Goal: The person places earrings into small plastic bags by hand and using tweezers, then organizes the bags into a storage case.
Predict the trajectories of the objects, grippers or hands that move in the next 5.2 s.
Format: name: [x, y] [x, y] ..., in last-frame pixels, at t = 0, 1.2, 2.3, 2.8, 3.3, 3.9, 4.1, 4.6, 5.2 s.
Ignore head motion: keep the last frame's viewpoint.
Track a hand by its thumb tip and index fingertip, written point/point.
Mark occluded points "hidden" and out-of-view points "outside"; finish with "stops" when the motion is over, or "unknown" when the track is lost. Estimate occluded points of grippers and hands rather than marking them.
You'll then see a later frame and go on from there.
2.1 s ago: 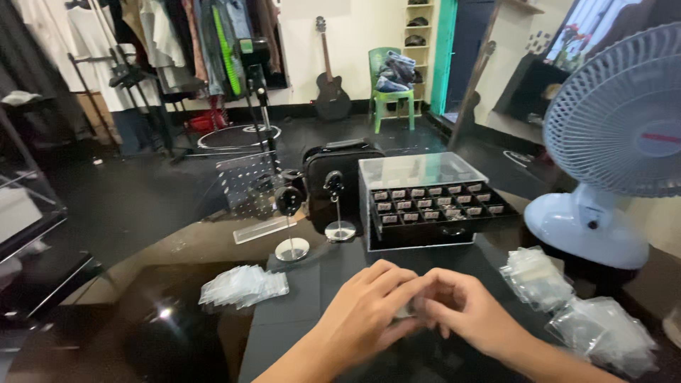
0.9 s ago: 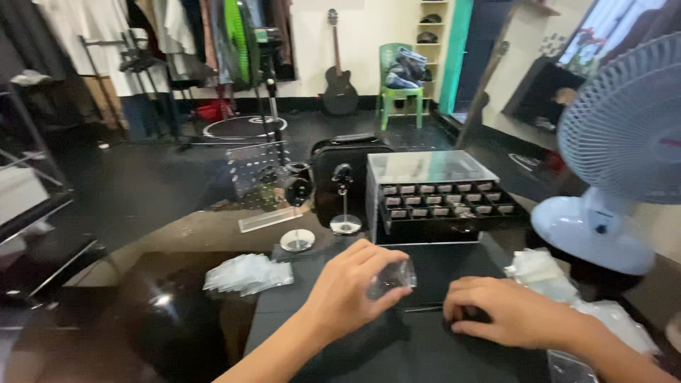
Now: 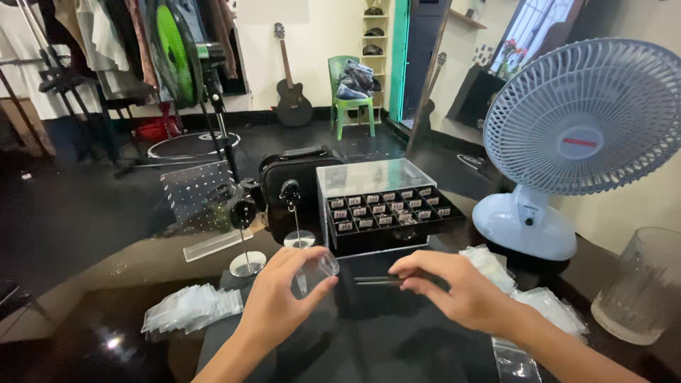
metal tweezers: [383, 281] [431, 208] [413, 218] [379, 260] [372, 320] stops
small clear zip bag: [317, 271] [308, 271] [327, 280] [341, 282] [330, 285] [360, 305] [361, 310] stops
left hand: [332, 280]/[327, 254] [324, 279]/[318, 253] [346, 289]/[339, 263] [363, 298]/[350, 269] [352, 290]/[326, 297] [356, 292]/[360, 296] [360, 298]/[361, 304] [362, 307]/[360, 308] [359, 307]/[362, 307]
right hand: [406, 282]/[392, 274] [442, 207]/[440, 214] [434, 215]/[431, 222] [402, 255]/[398, 259] [383, 311]/[380, 313] [371, 292]/[370, 297] [368, 298]/[372, 302] [371, 302]/[371, 307] [372, 302]/[373, 308]

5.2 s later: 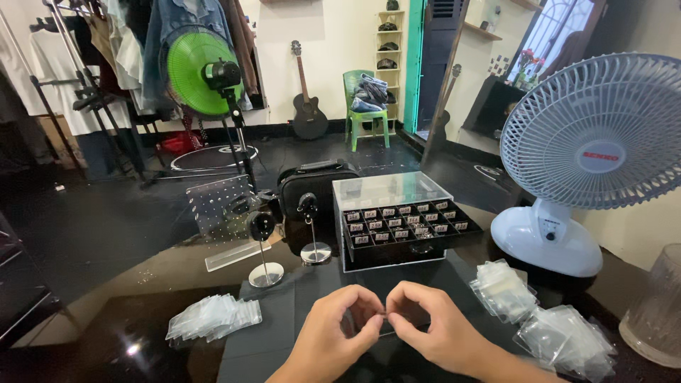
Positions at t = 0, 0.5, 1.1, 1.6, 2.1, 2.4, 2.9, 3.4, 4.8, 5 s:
small clear zip bag: [383, 324] [382, 319] [385, 316] [314, 298] [210, 310] hidden hidden hidden hidden hidden
small clear zip bag: hidden hidden hidden hidden hidden hidden hidden [423, 296] [380, 339] [383, 341]
left hand: [378, 320]/[381, 320] [378, 316]/[377, 320] [381, 308]/[382, 310] [317, 277]/[324, 285] [204, 294]/[215, 295] [231, 252]/[237, 261] [327, 303]/[309, 313] [378, 322]/[370, 303] [371, 328]/[382, 332] [395, 357]/[382, 327]
right hand: [391, 315]/[392, 322] [392, 313]/[396, 319] [396, 306]/[399, 312] [393, 322]/[384, 309] [415, 310]/[416, 314] [502, 254]/[509, 266] [499, 269]/[500, 276] [439, 279]/[443, 285] [383, 336]/[392, 339] [387, 328]/[395, 334]

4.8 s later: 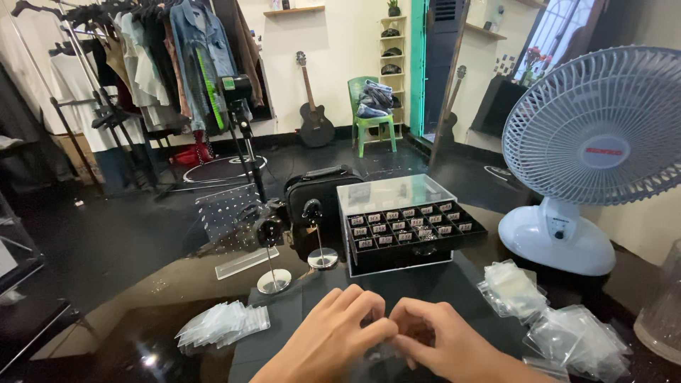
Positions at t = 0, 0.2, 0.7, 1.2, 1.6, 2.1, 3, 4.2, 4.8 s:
metal tweezers: [389, 338] [389, 338] [389, 338] [389, 338] [389, 338] [389, 338] [389, 338] [436, 226] [435, 224]
small clear zip bag: [383, 340] [386, 343] [388, 330] [383, 331] [387, 332] [358, 296] [345, 286] stops
left hand: [373, 330]/[383, 333] [398, 358]/[384, 328] [388, 345]/[389, 305] [385, 353]/[386, 308] [393, 348]/[393, 312] [369, 309]/[364, 280] [354, 296]/[350, 267] [354, 300]/[348, 273] [355, 302]/[350, 275]
right hand: [386, 338]/[395, 341] [390, 330]/[399, 336] [392, 328]/[401, 330] [395, 323]/[406, 330] [392, 331]/[405, 332] [412, 365]/[413, 352] [430, 336]/[421, 324] [447, 224]/[444, 225] [453, 220]/[448, 222]

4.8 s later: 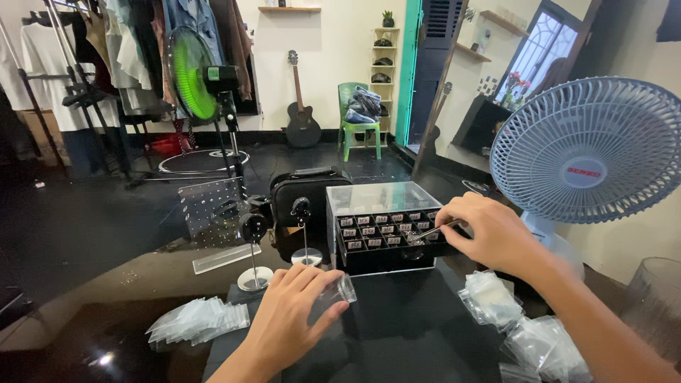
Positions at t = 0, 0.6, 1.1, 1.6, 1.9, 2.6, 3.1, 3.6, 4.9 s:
metal tweezers: [433, 231] [433, 233] [434, 229] [414, 252] [388, 284] [399, 343] stops
small clear zip bag: [336, 292] [338, 293] [339, 294] [351, 295] [358, 298] [346, 307] [373, 321] [368, 336] [370, 325]
left hand: [346, 304]/[342, 277] [348, 305]/[344, 278] [349, 306]/[344, 278] [357, 310]/[356, 287] [364, 312]/[362, 288] [357, 303]/[333, 309] [370, 310]/[361, 311] [366, 314]/[362, 318] [360, 305]/[360, 309]
right hand: [445, 229]/[440, 231] [440, 232]/[433, 235] [445, 227]/[439, 227] [425, 247]/[420, 251] [396, 281]/[392, 284] [404, 330]/[403, 330] [375, 304]/[375, 311] [373, 314]/[375, 320] [378, 304]/[381, 313]

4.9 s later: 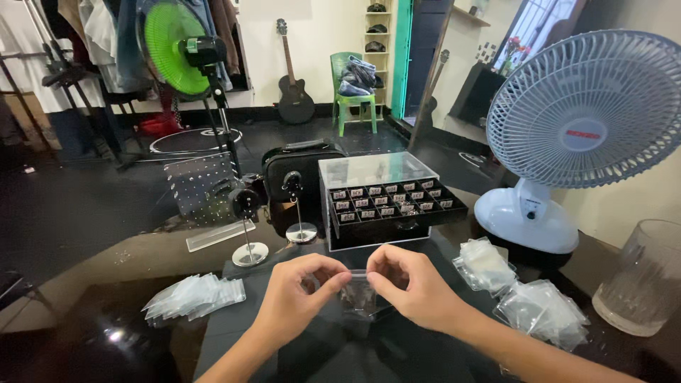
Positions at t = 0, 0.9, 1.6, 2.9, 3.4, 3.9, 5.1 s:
metal tweezers: [388, 311] [388, 311] [388, 311] [388, 311] [388, 311] [388, 311] [439, 196]
small clear zip bag: [359, 295] [191, 271] hidden hidden hidden hidden hidden
small clear zip bag: hidden hidden [480, 255] [360, 292] [370, 288] [353, 283] [317, 255]
left hand: [349, 276]/[348, 279] [189, 253]/[199, 261] [283, 210]/[288, 215] [350, 287]/[361, 287] [355, 285]/[364, 296] [365, 298]/[367, 252] [333, 267]/[326, 235]
right hand: [366, 274]/[370, 283] [399, 281]/[409, 287] [490, 257]/[487, 248] [366, 287]/[363, 301] [371, 285]/[379, 293] [368, 284]/[378, 282] [454, 199]/[443, 198]

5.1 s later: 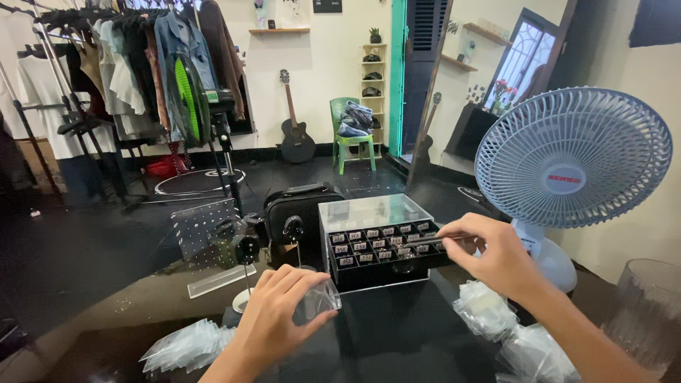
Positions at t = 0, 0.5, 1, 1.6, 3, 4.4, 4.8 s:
metal tweezers: [434, 239] [431, 244] [424, 250] [408, 250] [388, 353] stops
small clear zip bag: [319, 300] [324, 306] [323, 307] [328, 301] [365, 336] [375, 327] [326, 329]
left hand: [335, 312]/[327, 280] [338, 320]/[333, 286] [340, 322]/[333, 286] [346, 314]/[332, 282] [379, 331]/[357, 330] [365, 313]/[364, 320] [320, 306]/[320, 303]
right hand: [448, 242]/[438, 241] [434, 247]/[430, 251] [433, 250]/[428, 254] [428, 243]/[424, 250] [375, 325]/[372, 329] [386, 311]/[388, 315] [414, 284]/[401, 275]

